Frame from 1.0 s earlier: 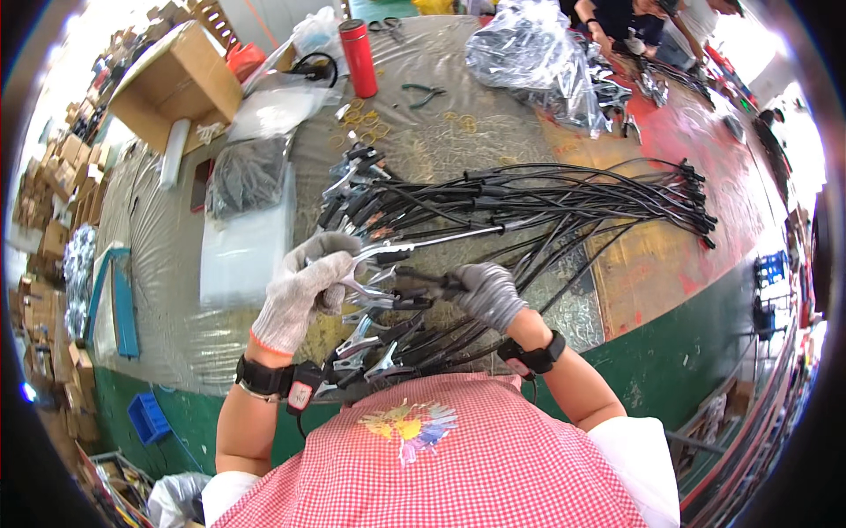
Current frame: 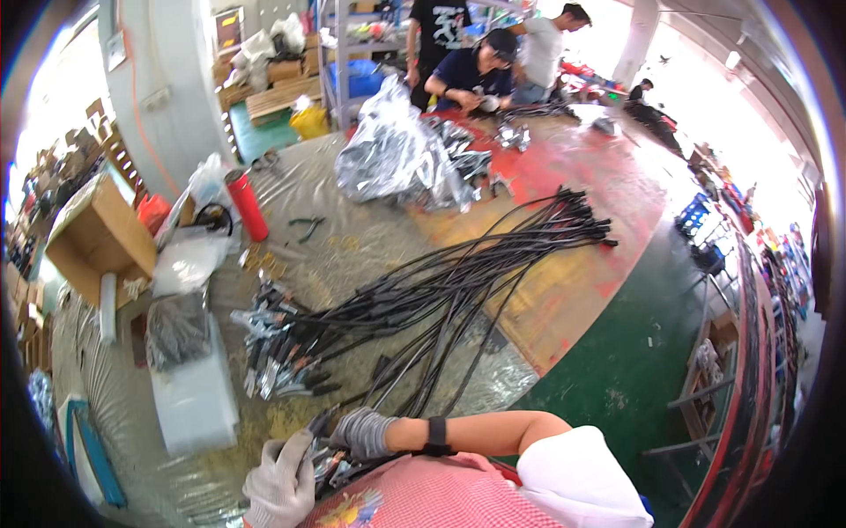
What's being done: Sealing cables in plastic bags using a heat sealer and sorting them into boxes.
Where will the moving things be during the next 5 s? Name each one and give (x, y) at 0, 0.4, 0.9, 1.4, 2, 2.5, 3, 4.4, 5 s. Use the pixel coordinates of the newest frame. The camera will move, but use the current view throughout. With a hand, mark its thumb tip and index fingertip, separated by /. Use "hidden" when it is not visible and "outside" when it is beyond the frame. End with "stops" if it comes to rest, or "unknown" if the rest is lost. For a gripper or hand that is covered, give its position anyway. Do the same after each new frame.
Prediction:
black cable with metal clamp: (357, 399) (357, 398) (374, 391) (370, 401) (397, 392) (393, 388) (336, 407) (379, 360) (379, 360)
small bunch of black cables with clamps: (430, 370) (430, 370) (430, 370) (430, 370) (430, 370) (430, 370) (430, 370) (370, 416) (380, 418)
black handle sleeve: (321, 422) (328, 414) (327, 414) (335, 419) (355, 421) hidden hidden (326, 386) (326, 386)
left hand: (305, 466)/(300, 438) (302, 459)/(295, 430) (298, 442)/(290, 417) (305, 451)/(301, 441) (315, 441)/(309, 430) (323, 428)/(320, 411) (312, 448)/(315, 434) (285, 471)/(254, 442) (293, 480)/(274, 454)
right hand: (352, 454)/(345, 443) (321, 460)/(307, 448) (410, 377)/(415, 381) (378, 374)/(386, 360) (431, 370)/(431, 357) (422, 377)/(425, 354) (341, 416)/(336, 406) (371, 446)/(338, 404) (398, 452)/(392, 431)

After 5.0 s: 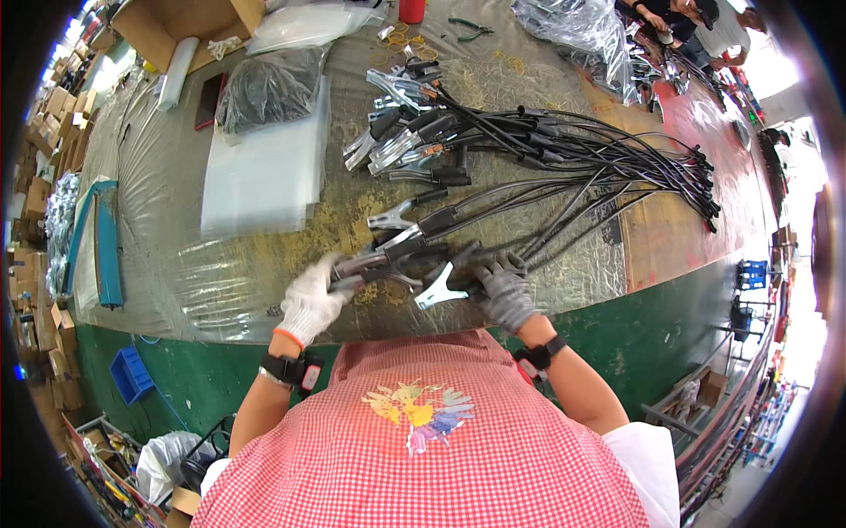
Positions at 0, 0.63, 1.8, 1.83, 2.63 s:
small bunch of black cables with clamps: (469, 251) (474, 258) (522, 208) (520, 210) (487, 307)
left hand: (351, 294)/(338, 255) (350, 223)/(343, 212) (438, 204)/(457, 170) (432, 218)/(448, 182) (483, 342)/(493, 320)
right hand: (473, 296)/(477, 270) (466, 308)/(468, 279) (467, 231)/(468, 220) (469, 234)/(469, 222) (534, 261)/(527, 252)

